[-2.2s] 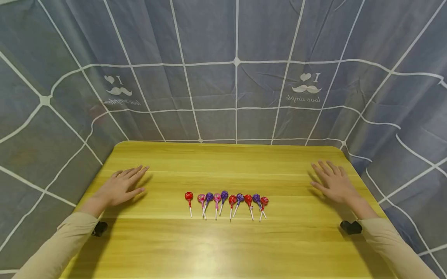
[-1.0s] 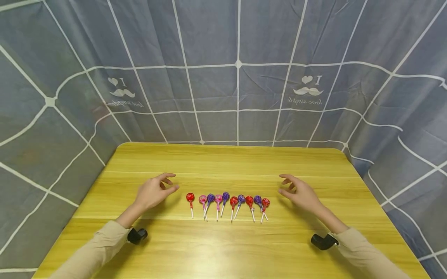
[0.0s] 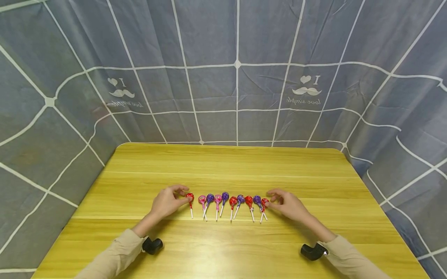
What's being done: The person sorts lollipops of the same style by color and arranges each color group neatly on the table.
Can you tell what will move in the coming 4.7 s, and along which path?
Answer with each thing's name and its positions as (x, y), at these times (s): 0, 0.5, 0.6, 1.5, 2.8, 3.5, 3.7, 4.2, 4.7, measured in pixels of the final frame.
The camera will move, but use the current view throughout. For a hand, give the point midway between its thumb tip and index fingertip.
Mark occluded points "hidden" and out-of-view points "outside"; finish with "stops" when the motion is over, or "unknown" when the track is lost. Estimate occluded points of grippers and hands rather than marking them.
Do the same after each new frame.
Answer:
red lollipop: (190, 199) (190, 199) (190, 199) (190, 198) (182, 193) (176, 182) (179, 176) (186, 167) (197, 160)
red lollipop: (265, 204) (264, 203) (264, 204) (264, 203) (270, 198) (262, 179) (258, 174) (246, 166) (236, 158)
left hand: (187, 195) (188, 196) (188, 196) (189, 197) (180, 192) (174, 180) (176, 175) (184, 166) (194, 159)
right hand: (265, 200) (263, 202) (262, 202) (262, 203) (268, 197) (260, 179) (255, 174) (244, 165) (234, 156)

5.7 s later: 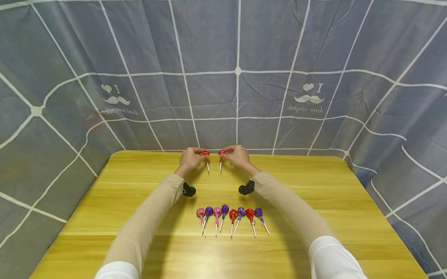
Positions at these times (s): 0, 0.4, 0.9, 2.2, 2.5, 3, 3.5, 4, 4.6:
left hand: (204, 153) (204, 152) (206, 154) (206, 155) (206, 154) (201, 154) (194, 162) (194, 171) (193, 185)
right hand: (219, 153) (217, 153) (214, 154) (213, 155) (213, 155) (220, 154) (231, 156) (239, 163) (249, 175)

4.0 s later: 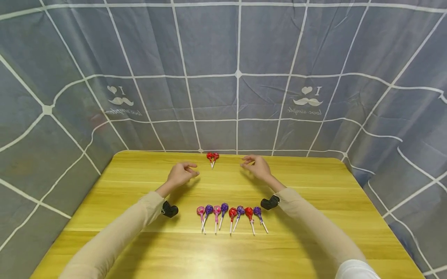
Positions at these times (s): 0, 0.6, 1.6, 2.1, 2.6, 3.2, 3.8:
left hand: (195, 171) (194, 184) (194, 204) (197, 204) (211, 202) (226, 203) (233, 208)
right hand: (239, 163) (249, 175) (258, 199) (255, 205) (249, 206) (248, 209) (248, 210)

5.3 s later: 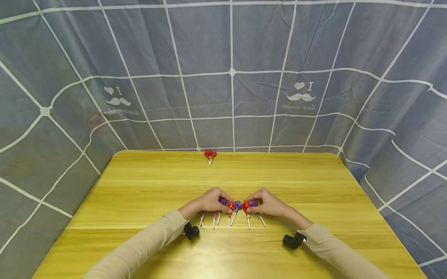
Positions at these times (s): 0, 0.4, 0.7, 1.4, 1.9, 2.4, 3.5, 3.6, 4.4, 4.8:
red lollipop: (230, 208) (231, 207) (231, 207) (228, 201) (225, 191) (222, 181) (218, 165) (218, 163) (219, 149) (225, 151)
red lollipop: (247, 207) (246, 207) (247, 207) (249, 202) (247, 195) (243, 184) (236, 166) (235, 164) (232, 152) (235, 150)
left hand: (231, 208) (231, 208) (230, 208) (228, 201) (224, 189) (221, 179) (217, 163) (216, 161) (217, 148) (223, 150)
right hand: (242, 207) (242, 208) (244, 208) (246, 202) (245, 196) (241, 184) (234, 164) (234, 164) (231, 151) (235, 149)

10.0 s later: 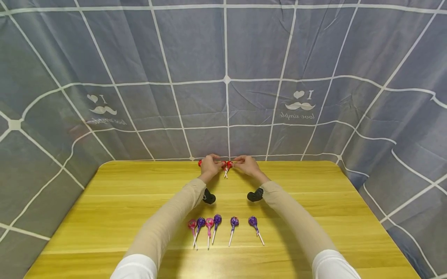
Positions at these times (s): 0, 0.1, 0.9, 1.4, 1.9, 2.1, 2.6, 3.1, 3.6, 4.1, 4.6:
left hand: (219, 160) (219, 160) (208, 172) (202, 178) (196, 192) (196, 198) (198, 211) (197, 217) stops
right hand: (231, 163) (233, 163) (240, 171) (239, 178) (237, 190) (236, 197) (232, 211) (229, 218) stops

